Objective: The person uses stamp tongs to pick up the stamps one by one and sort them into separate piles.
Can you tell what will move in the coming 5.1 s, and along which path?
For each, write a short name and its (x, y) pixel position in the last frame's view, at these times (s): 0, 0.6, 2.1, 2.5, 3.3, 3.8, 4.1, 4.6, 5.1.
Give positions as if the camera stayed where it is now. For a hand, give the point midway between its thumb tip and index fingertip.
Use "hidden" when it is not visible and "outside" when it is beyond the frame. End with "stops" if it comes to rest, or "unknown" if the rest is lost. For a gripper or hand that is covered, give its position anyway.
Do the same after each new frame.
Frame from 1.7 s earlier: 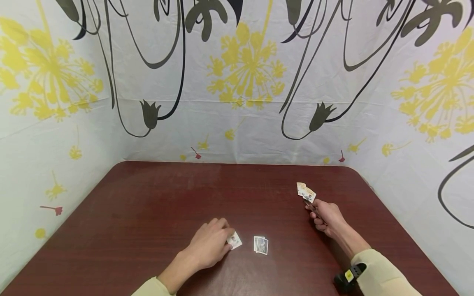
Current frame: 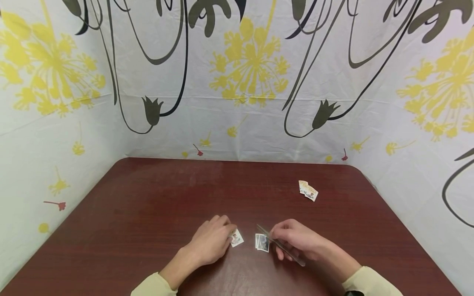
metal stamp tongs: (281, 245) (270, 259) (263, 261) (262, 260) (259, 260) (256, 261) stops
right hand: (275, 243) (267, 257) (261, 257) (259, 256) (256, 256) (252, 257) stops

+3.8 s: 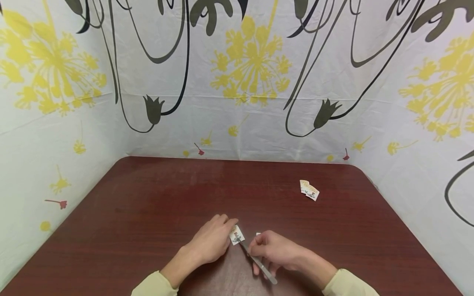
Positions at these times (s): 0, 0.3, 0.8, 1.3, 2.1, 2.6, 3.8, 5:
metal stamp tongs: (257, 261) (255, 260) (254, 260) (254, 260) (256, 259) (259, 256) (265, 249) (273, 241)
orange and white stamp: (236, 235) (236, 235) (237, 235) (237, 234) (239, 233) (242, 230) (250, 221) (264, 213)
left hand: (236, 229) (236, 228) (236, 228) (236, 229) (237, 229) (233, 233) (225, 233) (224, 234)
right hand: (253, 256) (252, 255) (250, 254) (250, 254) (252, 253) (256, 250) (261, 241) (271, 233)

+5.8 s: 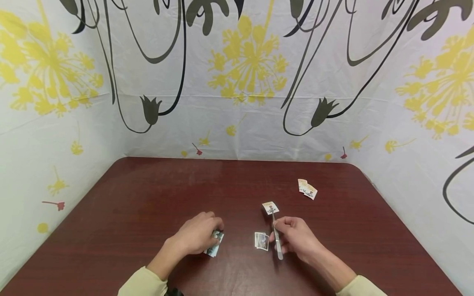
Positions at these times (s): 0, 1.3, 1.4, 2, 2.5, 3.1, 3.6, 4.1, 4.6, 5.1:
metal stamp tongs: (276, 234) (284, 227) (284, 227) (286, 226) (288, 224) (293, 219) (295, 218) (296, 215) (298, 210) (299, 208)
orange and white stamp: (270, 208) (278, 202) (278, 202) (283, 202) (288, 201) (297, 199) (302, 199) (306, 199) (313, 199) (315, 198)
right hand: (276, 226) (286, 219) (287, 220) (289, 218) (293, 216) (298, 213) (300, 212) (302, 210) (305, 206) (307, 203)

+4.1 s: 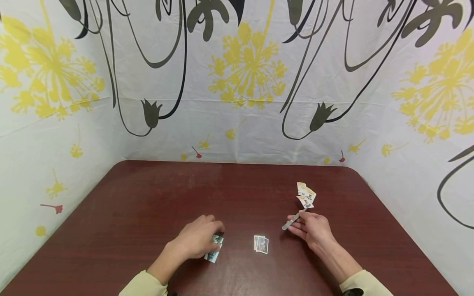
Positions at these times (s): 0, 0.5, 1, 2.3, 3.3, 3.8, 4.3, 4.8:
metal stamp tongs: (295, 218) (297, 213) (298, 211) (296, 198) (294, 193) (290, 193) (288, 204) (290, 214)
orange and white stamp: (305, 201) (312, 202) (314, 201) stops
right hand: (301, 213) (304, 208) (306, 205) (309, 199) (306, 193) (298, 193) (293, 199) (289, 206)

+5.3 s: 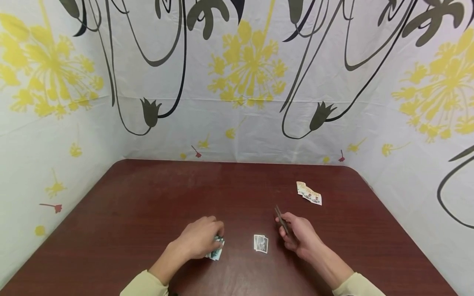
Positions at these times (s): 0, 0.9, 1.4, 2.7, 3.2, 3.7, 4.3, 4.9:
metal stamp tongs: (284, 224) (278, 254) (275, 267) (270, 272) (270, 270) (271, 271) (278, 265) (283, 259)
grey portrait stamp: (262, 244) (262, 244) (262, 244) (262, 242) (261, 241) (264, 240) (274, 234) (279, 229)
left hand: (225, 243) (248, 239) (254, 243) (257, 243) (257, 244) (256, 245) (248, 245) (247, 244)
right hand: (283, 219) (277, 245) (273, 258) (269, 267) (268, 266) (269, 265) (277, 258) (282, 252)

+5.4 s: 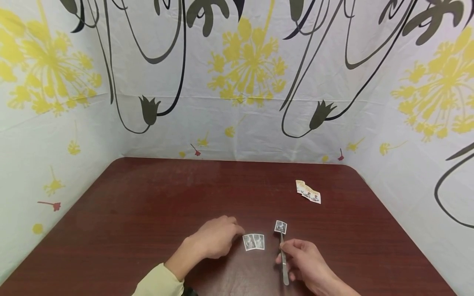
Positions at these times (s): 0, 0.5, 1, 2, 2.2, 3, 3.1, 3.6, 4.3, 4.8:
metal stamp tongs: (284, 257) (284, 257) (287, 253) (302, 246) (307, 243) (318, 233) stops
grey portrait stamp: (281, 227) (281, 228) (287, 224) (302, 219) (306, 217) (321, 213) stops
left hand: (240, 239) (230, 243) stops
right hand: (283, 249) (283, 249) (288, 246) (302, 240) (307, 236) (319, 227) stops

